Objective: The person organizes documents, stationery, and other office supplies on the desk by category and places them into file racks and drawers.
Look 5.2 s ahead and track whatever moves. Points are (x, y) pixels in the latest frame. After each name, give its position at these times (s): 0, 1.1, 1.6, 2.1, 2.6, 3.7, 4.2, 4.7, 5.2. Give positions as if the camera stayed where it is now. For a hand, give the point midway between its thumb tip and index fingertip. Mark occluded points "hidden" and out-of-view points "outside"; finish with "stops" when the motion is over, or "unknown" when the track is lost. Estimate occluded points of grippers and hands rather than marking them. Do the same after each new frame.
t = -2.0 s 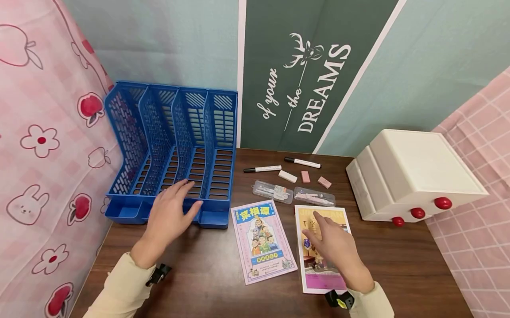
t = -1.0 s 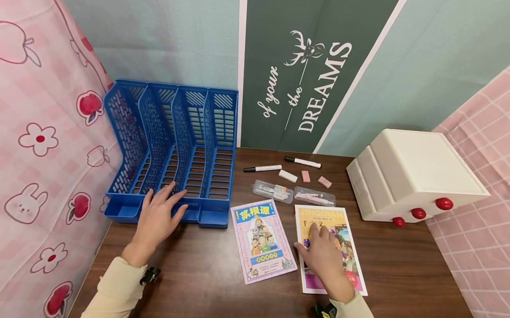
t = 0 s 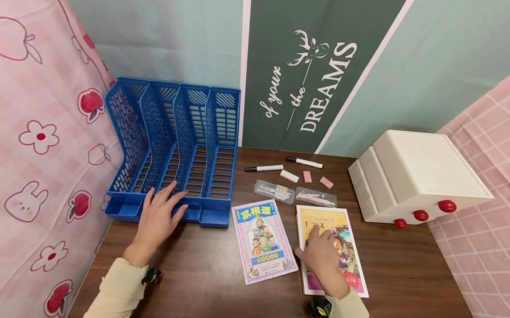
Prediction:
yellow book: (328, 249) (335, 248) (335, 245) (337, 242) (347, 237) (315, 212) (313, 207) (305, 198) (295, 177)
right hand: (315, 240) (319, 243) (322, 238) (339, 232) (358, 229) (340, 212) (340, 211) (333, 204) (322, 186)

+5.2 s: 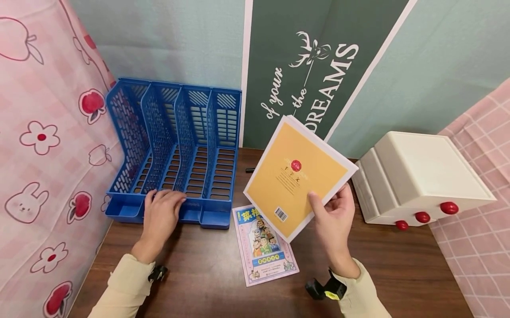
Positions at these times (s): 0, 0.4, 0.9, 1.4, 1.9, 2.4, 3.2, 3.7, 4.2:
yellow book: (296, 178) (282, 163) (259, 151) (248, 141) (243, 137) (230, 139) (237, 139) (231, 149) (231, 152)
right hand: (324, 187) (309, 171) (285, 158) (271, 145) (261, 138) (243, 142) (250, 145) (242, 156) (242, 144)

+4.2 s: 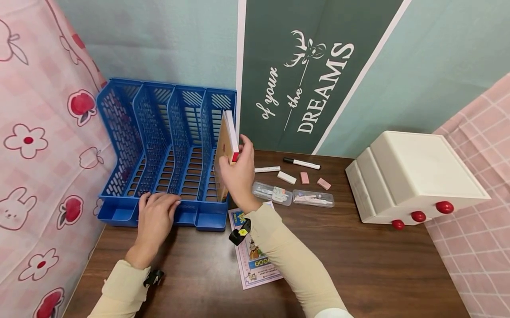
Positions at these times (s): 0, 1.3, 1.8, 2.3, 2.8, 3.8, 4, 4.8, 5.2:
right hand: (237, 145) (228, 135) (230, 127) (233, 129) (232, 125) (226, 121) (225, 123) (240, 135) (252, 166)

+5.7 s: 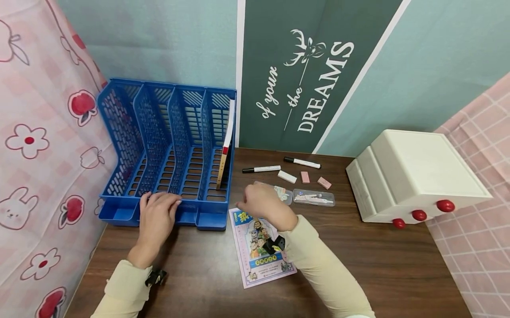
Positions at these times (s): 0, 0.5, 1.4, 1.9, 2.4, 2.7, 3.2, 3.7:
pink book: (261, 244) (261, 244) (261, 244) (260, 244) (261, 244) (263, 243) (267, 242) (275, 239)
right hand: (247, 210) (243, 226) (242, 237) (240, 235) (239, 232) (243, 228) (250, 223) (265, 216)

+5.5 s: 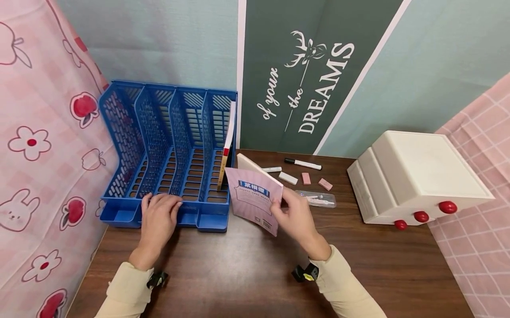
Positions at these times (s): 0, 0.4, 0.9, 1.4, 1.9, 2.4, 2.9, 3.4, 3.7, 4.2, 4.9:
pink book: (255, 196) (256, 196) (259, 197) (257, 195) (260, 197) (265, 197) (258, 189) (243, 158) (228, 150) (218, 137) (228, 126)
right hand: (279, 201) (282, 208) (280, 202) (278, 193) (283, 192) (292, 188) (287, 177) (273, 143) (260, 125) (251, 110) (249, 100)

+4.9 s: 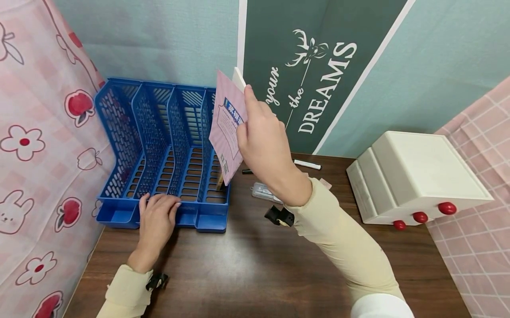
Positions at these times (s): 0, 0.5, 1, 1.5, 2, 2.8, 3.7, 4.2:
pink book: (229, 126) (220, 128) (213, 128) (212, 134) (215, 139) (219, 144) (224, 144) (225, 143)
right hand: (251, 101) (227, 104) (217, 110) (212, 120) (217, 126) (218, 139) (224, 149) (227, 152)

